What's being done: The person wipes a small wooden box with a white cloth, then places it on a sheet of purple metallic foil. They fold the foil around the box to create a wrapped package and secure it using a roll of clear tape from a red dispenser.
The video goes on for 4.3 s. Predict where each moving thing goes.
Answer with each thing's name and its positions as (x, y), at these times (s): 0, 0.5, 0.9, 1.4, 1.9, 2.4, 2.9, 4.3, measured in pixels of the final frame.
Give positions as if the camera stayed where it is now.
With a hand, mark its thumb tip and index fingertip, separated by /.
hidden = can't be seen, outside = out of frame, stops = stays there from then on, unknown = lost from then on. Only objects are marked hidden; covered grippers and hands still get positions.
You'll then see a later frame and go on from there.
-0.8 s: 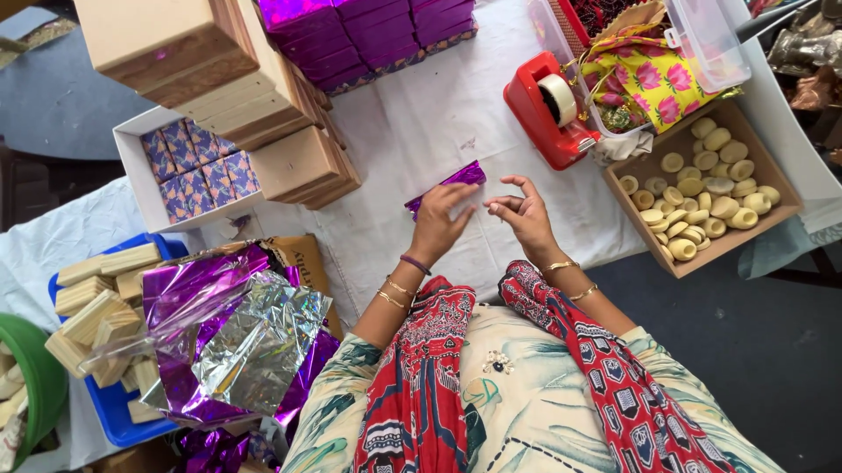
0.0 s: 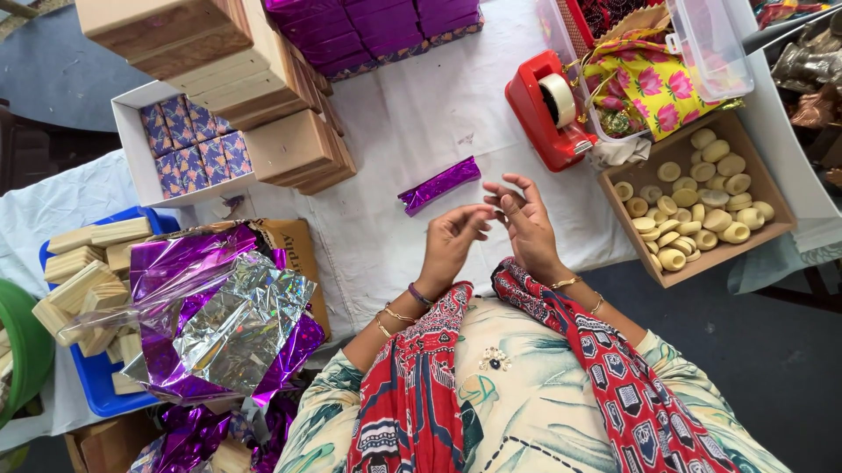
small piece of clear tape: (491, 208) (499, 201) (510, 213) (469, 205) (482, 205) hidden hidden hidden
left hand: (483, 216)/(491, 208) (494, 210)/(498, 199) (504, 221)/(507, 209) (467, 209)/(467, 204) (479, 206)/(473, 202) (432, 251)/(421, 247) (395, 288)/(385, 276) (424, 224)/(422, 207)
right hand: (508, 198)/(506, 179) (579, 187)/(545, 146) (594, 183)/(543, 144) (562, 162)/(557, 154) (548, 167)/(554, 149) (582, 134)/(585, 127) (578, 129)/(579, 125) (581, 150)/(593, 143)

